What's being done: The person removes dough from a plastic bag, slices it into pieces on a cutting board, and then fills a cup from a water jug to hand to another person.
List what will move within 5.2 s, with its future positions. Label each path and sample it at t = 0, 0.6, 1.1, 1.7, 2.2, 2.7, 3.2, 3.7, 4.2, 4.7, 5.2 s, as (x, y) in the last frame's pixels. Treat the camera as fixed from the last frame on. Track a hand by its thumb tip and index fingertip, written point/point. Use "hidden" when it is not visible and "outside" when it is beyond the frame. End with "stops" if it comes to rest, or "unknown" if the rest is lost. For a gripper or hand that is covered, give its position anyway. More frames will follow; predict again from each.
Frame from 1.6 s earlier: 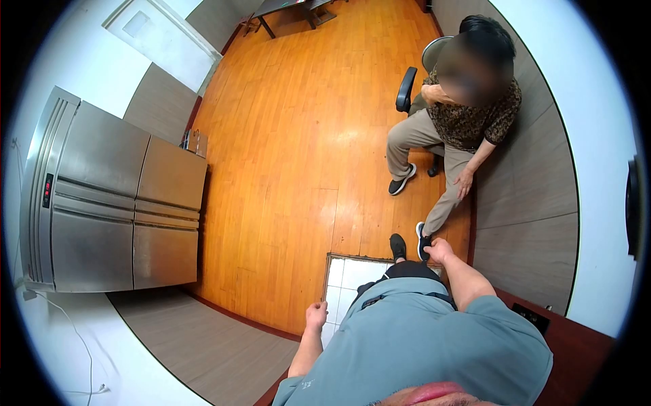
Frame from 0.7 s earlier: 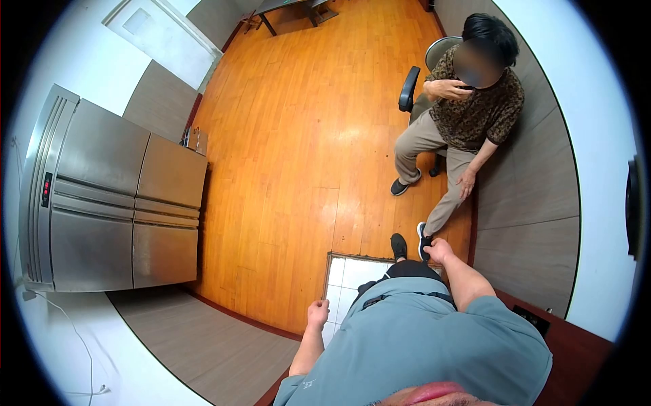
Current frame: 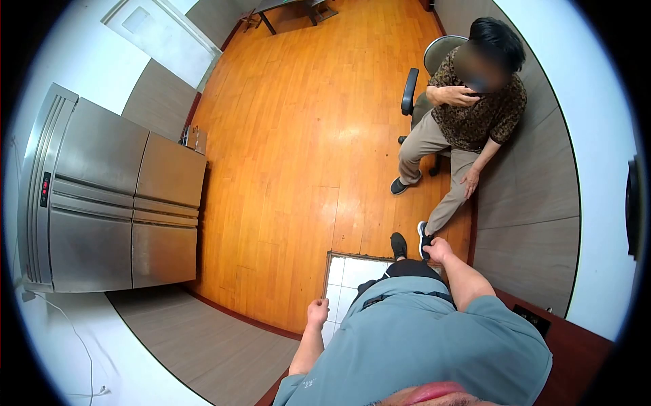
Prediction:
small black cup: (475, 88) (475, 88) (475, 88) (475, 88) (475, 88) (475, 88) (475, 88) (475, 88) (475, 88) (463, 109) (453, 60)
right hand: (424, 248)/(431, 245) (424, 250)/(432, 246) (427, 249)/(434, 246) (428, 253)/(436, 250) (428, 252)/(435, 249) (428, 252)/(435, 248) (427, 251)/(433, 248) (425, 250)/(432, 245) (444, 192)/(460, 189) (449, 146)/(473, 142) (445, 146)/(464, 138)

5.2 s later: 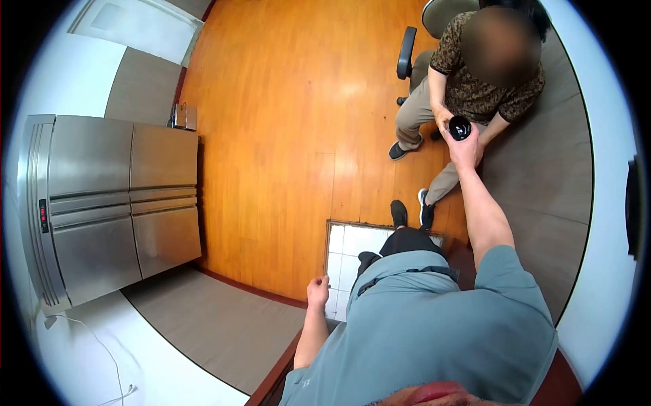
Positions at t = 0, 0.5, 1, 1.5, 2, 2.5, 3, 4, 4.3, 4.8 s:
small black cup: (460, 129) (328, 344) outside (313, 299) (282, 347) (259, 393) outside outside outside outside
left hand: (327, 277)/(326, 280) (327, 287)/(328, 289) (328, 313)/(329, 315) (339, 320)/(340, 321) (358, 356)/(365, 361) (312, 380)/(316, 382) (343, 390)/(348, 389) outside outside outside
right hand: (445, 131)/(468, 122) (420, 173)/(444, 157) (398, 227)/(418, 206) (371, 228)/(375, 204) (341, 281)/(333, 260) (305, 345)/(294, 327) (292, 363)/(274, 358) outside outside outside

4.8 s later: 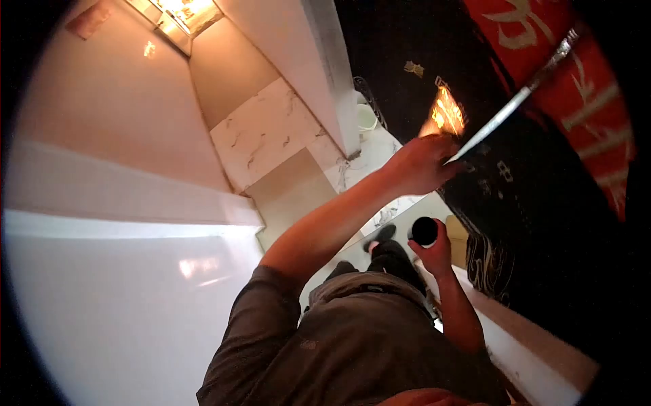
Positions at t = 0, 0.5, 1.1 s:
small black cup: (424, 232) (470, 125) (549, 169)
black and red door curtain: (493, 142) (303, 1) outside
left hand: (458, 170)/(450, 158) outside outside
right hand: (410, 243)/(429, 221) (459, 131)/(472, 119) (542, 157)/(552, 174)

